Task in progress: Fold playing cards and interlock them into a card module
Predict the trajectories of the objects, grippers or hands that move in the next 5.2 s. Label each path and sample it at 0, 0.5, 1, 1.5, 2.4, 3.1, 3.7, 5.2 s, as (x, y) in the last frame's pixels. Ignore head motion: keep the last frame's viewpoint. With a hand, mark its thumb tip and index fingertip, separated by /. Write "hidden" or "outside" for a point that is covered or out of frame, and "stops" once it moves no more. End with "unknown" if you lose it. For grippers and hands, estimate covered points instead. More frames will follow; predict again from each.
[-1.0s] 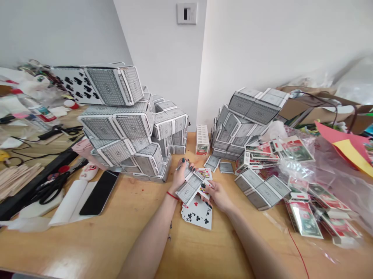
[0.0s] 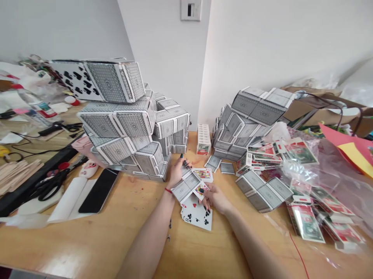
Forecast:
left hand: (184, 157)/(183, 163) (188, 158)/(186, 166) (184, 160)/(188, 161) (189, 161)/(189, 165) (187, 161)/(187, 167) (185, 158)/(187, 164) (185, 159)/(184, 166) (196, 168)/(198, 167)
right hand: (200, 191)/(200, 192) (200, 191)/(199, 183) (201, 190)/(200, 186) (201, 189)/(201, 187) (200, 190)/(199, 186) (202, 191)/(199, 187) (199, 193)/(201, 194) (204, 190)/(202, 189)

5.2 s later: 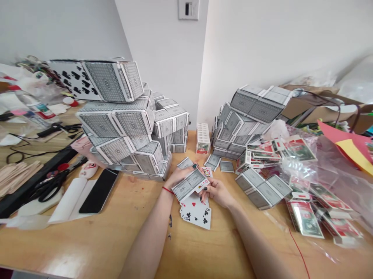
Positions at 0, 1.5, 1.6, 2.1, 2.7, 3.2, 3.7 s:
interlocked gray card module: (189, 181) (193, 182) (193, 183) (195, 179) (198, 179) (190, 173) (185, 168)
face playing card: (202, 187) (206, 175) (206, 175) hidden hidden hidden hidden
left hand: (195, 167)/(198, 166) (203, 172)/(204, 170) (203, 172)/(204, 170) (198, 167)/(199, 165) (202, 172)/(204, 164) (189, 164)/(192, 163) (184, 160)/(188, 162)
right hand: (204, 188)/(202, 187) (204, 180)/(205, 183) (205, 180)/(205, 183) (201, 182)/(203, 184) (210, 176)/(207, 186) (207, 178)/(208, 168) (206, 180)/(210, 172)

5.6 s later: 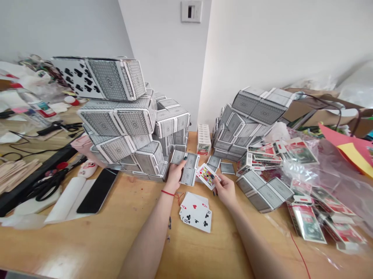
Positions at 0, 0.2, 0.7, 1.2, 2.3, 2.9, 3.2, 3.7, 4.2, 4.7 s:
interlocked gray card module: hidden (187, 167) (188, 167) (188, 168) (192, 169) (194, 170) (197, 172) (191, 167) (194, 170) (195, 170)
face playing card: (207, 176) (206, 177) (202, 185) (202, 187) (206, 185) (207, 187) (208, 185) (205, 177) (207, 181) (207, 181)
right hand: (213, 177)/(210, 177) (211, 180)/(208, 174) (207, 186)/(202, 185) (205, 185)/(205, 191) (207, 180)/(203, 181) (207, 181)/(204, 182) (208, 179)/(206, 181) (210, 178)/(210, 185) (206, 179)/(208, 190) (205, 180)/(206, 190)

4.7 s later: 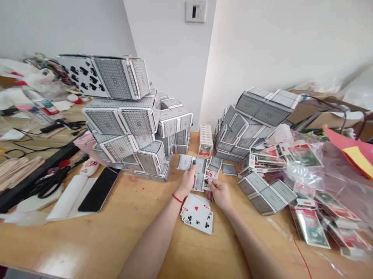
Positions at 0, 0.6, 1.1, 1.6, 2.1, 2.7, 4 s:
left hand: (196, 164)/(203, 170) (195, 162)/(203, 167) (196, 163)/(203, 173) (193, 161)/(209, 173) (204, 172)/(209, 175) (207, 177)/(207, 181) (181, 158)/(206, 164)
right hand: (207, 181)/(208, 192) (207, 183)/(206, 189) (206, 183)/(197, 187) (206, 183)/(199, 190) (203, 182)/(201, 195) (201, 183)/(203, 193) (220, 178)/(219, 181)

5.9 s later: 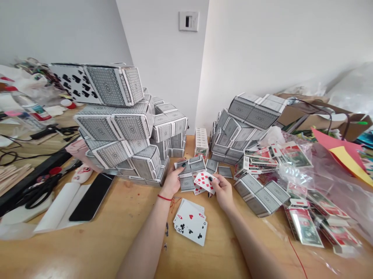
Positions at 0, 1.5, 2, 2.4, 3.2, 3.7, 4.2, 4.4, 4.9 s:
interlocked gray card module: (189, 172) (191, 174) (192, 174) (191, 174) (193, 170) (196, 171) stops
red diamond playing card: (205, 181) (202, 189) (202, 189) (201, 188) (203, 181) stops
left hand: (184, 167)/(183, 160) (186, 169)/(187, 162) (186, 168)/(187, 162) (186, 169)/(186, 162) (189, 171)/(186, 158) (193, 171)/(189, 160) stops
right hand: (211, 180)/(209, 178) (204, 185)/(199, 184) (203, 185)/(197, 182) (202, 185)/(199, 184) (204, 180)/(207, 193) (202, 180)/(206, 196) (202, 180)/(201, 187) (201, 182)/(202, 190) (199, 182)/(202, 191)

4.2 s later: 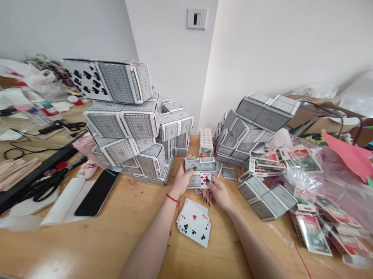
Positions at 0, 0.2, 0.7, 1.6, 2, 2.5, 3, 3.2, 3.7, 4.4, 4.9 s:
interlocked gray card module: (199, 170) (200, 171) (201, 172) (203, 172) (203, 172) (200, 169) (200, 170) (203, 172) (206, 174) (205, 171) (209, 167)
left hand: (196, 170)/(192, 158) (195, 171)/(192, 158) (197, 172)/(194, 161) (200, 177)/(195, 160) (203, 179)/(196, 160) (203, 176)/(194, 158) (199, 177)/(193, 158) (201, 179)/(195, 159) (206, 181)/(198, 166) (203, 175)/(198, 166) (200, 181)/(201, 166)
right hand: (206, 181)/(206, 188) (205, 182)/(206, 190) (204, 183)/(206, 192) (205, 185)/(199, 192) (205, 184)/(200, 193) (202, 187)/(200, 190) (205, 185)/(199, 188) (203, 185)/(198, 189) (200, 186)/(197, 191) (203, 184)/(202, 191) (213, 180)/(211, 176)

